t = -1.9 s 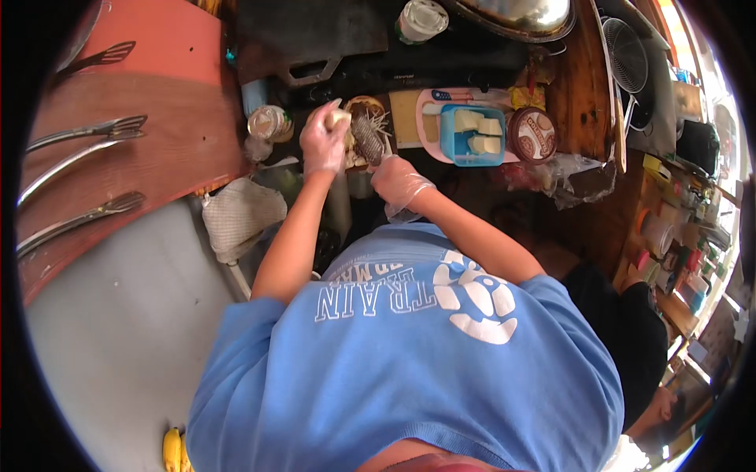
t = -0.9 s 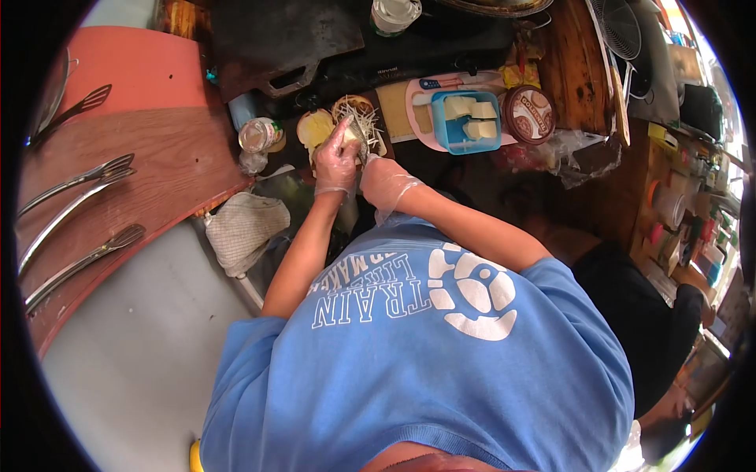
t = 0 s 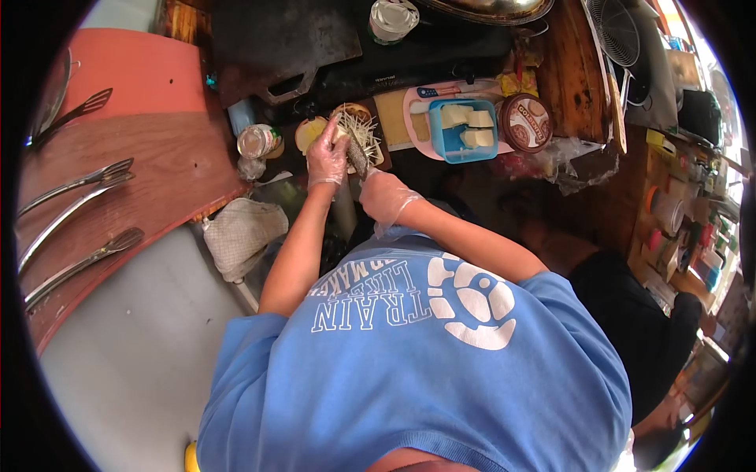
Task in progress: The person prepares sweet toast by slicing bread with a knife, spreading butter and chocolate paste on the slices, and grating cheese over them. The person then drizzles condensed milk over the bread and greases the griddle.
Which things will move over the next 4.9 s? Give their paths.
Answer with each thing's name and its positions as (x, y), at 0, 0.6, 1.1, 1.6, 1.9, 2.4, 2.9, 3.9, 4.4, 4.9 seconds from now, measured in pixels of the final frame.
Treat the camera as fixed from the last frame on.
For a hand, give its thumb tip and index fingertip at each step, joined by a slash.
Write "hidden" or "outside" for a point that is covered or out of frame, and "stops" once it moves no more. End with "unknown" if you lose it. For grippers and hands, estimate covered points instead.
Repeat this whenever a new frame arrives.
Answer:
metal hand grater: (357, 157) (357, 147) (357, 138) (360, 134) (374, 148) (389, 160) (389, 162) (375, 159) stops
small cheese block: (339, 135) (313, 147) (347, 116) (344, 116) (340, 121) (345, 132) (349, 141) (353, 151) (354, 139) (356, 141)
left hand: (348, 138)/(337, 116) (316, 146)/(307, 131) (350, 121)/(330, 91) (348, 122)/(324, 93) (345, 126)/(322, 99) (352, 135)/(329, 110) (348, 140)/(329, 119) (347, 154)/(331, 130) (350, 143)/(331, 118) (351, 144)/(335, 120)
right hand: (367, 203)/(371, 199) (375, 186)/(378, 181) (380, 154)/(382, 142) (386, 152)/(388, 148) (405, 166)/(406, 159) (421, 182)/(419, 170) (424, 181)/(420, 169) (406, 176)/(409, 173) (402, 176)/(401, 151) (405, 176)/(406, 153)

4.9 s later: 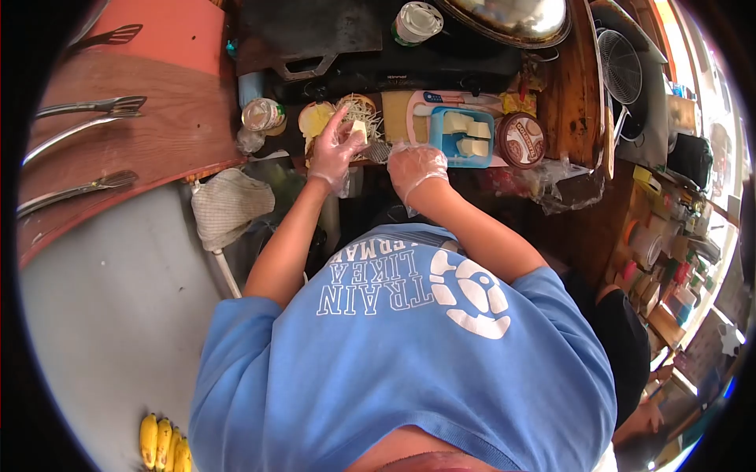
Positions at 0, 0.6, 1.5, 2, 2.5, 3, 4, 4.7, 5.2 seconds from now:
metal hand grater: (377, 151) (437, 184) (236, 64) hidden hidden hidden hidden hidden hidden
small cheese block: (358, 131) (377, 127) hidden hidden (450, 149) stops
green and white condensed milk can: (417, 24) (417, 24) (417, 24) (417, 24) (413, 23) (402, 42) (331, 95) (330, 114) (340, 148)
left hand: (356, 132)/(344, 107) (396, 137)/(389, 105) (238, 103)/(243, 116) unknown
right hand: (402, 169)/(406, 149) (473, 203)/(471, 196) (533, 145)/(539, 95) (473, 189)/(468, 157) (447, 41)/(440, 27) (434, 46)/(416, 20) (556, 165)/(562, 141) (544, 181)/(540, 170) (526, 186)/(525, 182)

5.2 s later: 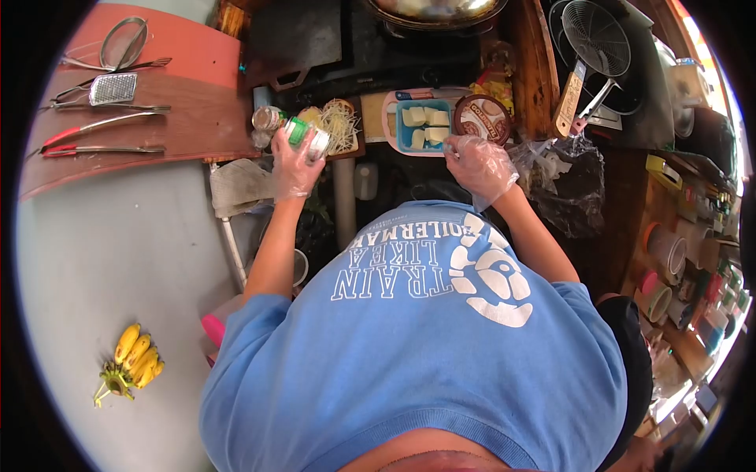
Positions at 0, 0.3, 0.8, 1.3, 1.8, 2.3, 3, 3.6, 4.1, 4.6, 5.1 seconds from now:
green and white condensed milk can: (307, 137) (280, 125) (266, 135) (331, 126) (497, 117) stops
bread slice with butter and chocolate: (310, 117) (310, 117) (310, 117) (310, 117) (310, 117) (310, 117) (310, 117) (310, 117) (310, 117) (298, 129) (298, 126)
left hand: (318, 158)/(314, 129) (293, 144)/(290, 117) (282, 149)/(270, 126) (311, 130)/(325, 121) (499, 117)/(485, 98) (335, 100)/(330, 110) (305, 93)/(310, 100) (304, 96)/(310, 102) (304, 95)/(310, 101) (293, 120)/(295, 131) (306, 136)/(307, 140)
right hand: (453, 152)/(456, 150) (448, 155)/(452, 154) (448, 156)/(452, 152) (464, 159)/(469, 157) (486, 138)/(506, 124) (486, 141)/(513, 128) (448, 163)/(456, 160) (425, 162)/(434, 161) (420, 166)/(430, 165) (411, 165)/(418, 163) (389, 162)/(393, 155)

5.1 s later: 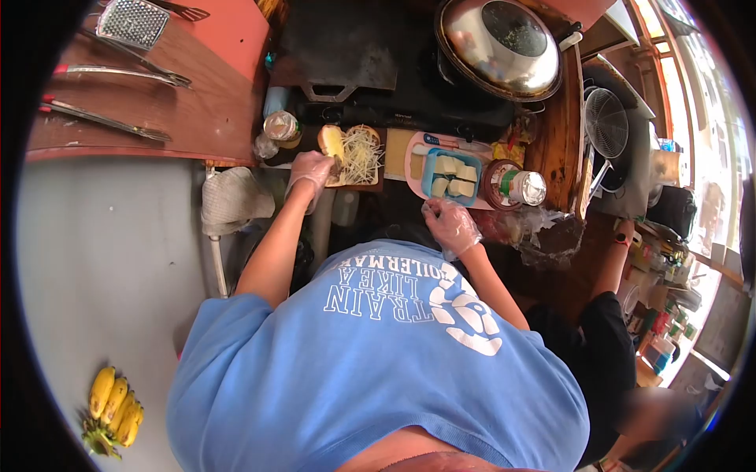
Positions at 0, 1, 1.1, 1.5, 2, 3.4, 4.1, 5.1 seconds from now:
bread slice with butter and chocolate: (331, 149) (388, 168) (378, 167) (371, 172) (394, 167) (362, 153) stops
left hand: (331, 160)/(328, 164) (390, 177)/(381, 164) (385, 176)/(376, 161) (391, 174)/(380, 160) (403, 194)/(404, 181) (539, 126)/(536, 127) (531, 123)/(529, 120) (327, 179)/(333, 167)
right hand: (430, 213)/(431, 205) (508, 261)/(505, 248) (508, 266)/(504, 255) (501, 269)/(499, 261) (517, 271)/(517, 258) (532, 260)/(529, 256) (532, 258)/(529, 253) (426, 224)/(426, 221)

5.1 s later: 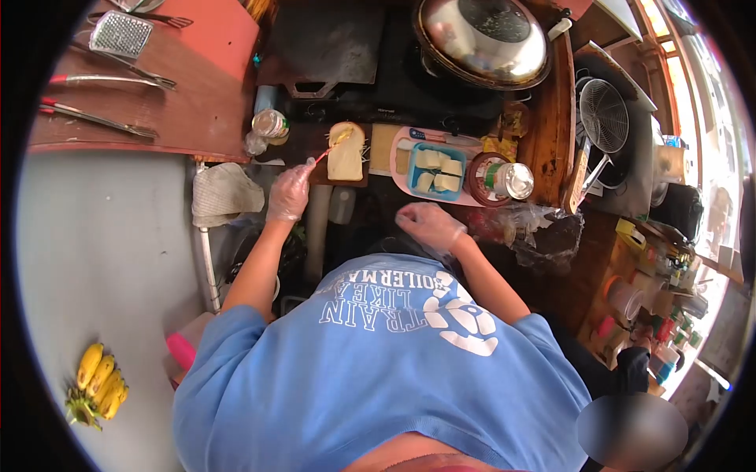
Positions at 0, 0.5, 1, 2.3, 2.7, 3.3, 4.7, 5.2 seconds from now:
red silicone spatula: (332, 145) (330, 158) (331, 145) (330, 140) (329, 130) (330, 142) (315, 24) (338, 35)
left hand: (306, 173)/(311, 161) (303, 177)/(312, 166) (303, 156)/(303, 158) (305, 153)/(307, 153) (305, 145)/(305, 146) (307, 151)/(309, 149) (305, 37)/(301, 41) (314, 49)/(312, 52)
right hand: (402, 218)/(405, 216) (353, 186)/(354, 191) (358, 178)/(356, 187) (359, 177)/(358, 184) (360, 179)/(358, 187) (360, 178)/(358, 184) (388, 206)/(385, 211) (404, 214)/(401, 218)

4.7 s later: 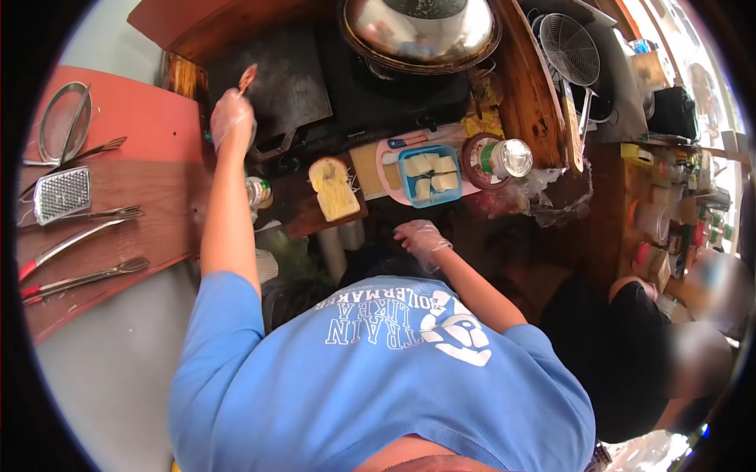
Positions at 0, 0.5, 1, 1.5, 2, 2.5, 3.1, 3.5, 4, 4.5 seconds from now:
red silicone spatula: (246, 80) (273, 82) (335, 107) (404, 92) (455, 86) (491, 84) (260, 110) (240, 121) (272, 151) (297, 174)
left hand: (241, 98)/(241, 102) (256, 107)/(256, 111) (321, 139)/(320, 141) (495, 98)/(489, 99) (495, 92)/(488, 94) (483, 95)/(480, 95) (263, 139)/(263, 135) (243, 148)/(243, 147) (268, 190)/(266, 182) (57, 312)/(45, 291)
right hand: (397, 228)/(395, 233) (415, 230)/(413, 234) (468, 233)/(464, 235) (530, 240)/(524, 242) (542, 231)/(534, 234) (536, 226)/(528, 229) (499, 237)/(495, 239) (463, 239)/(462, 239) (311, 197)/(303, 205) (300, 188)/(297, 206)

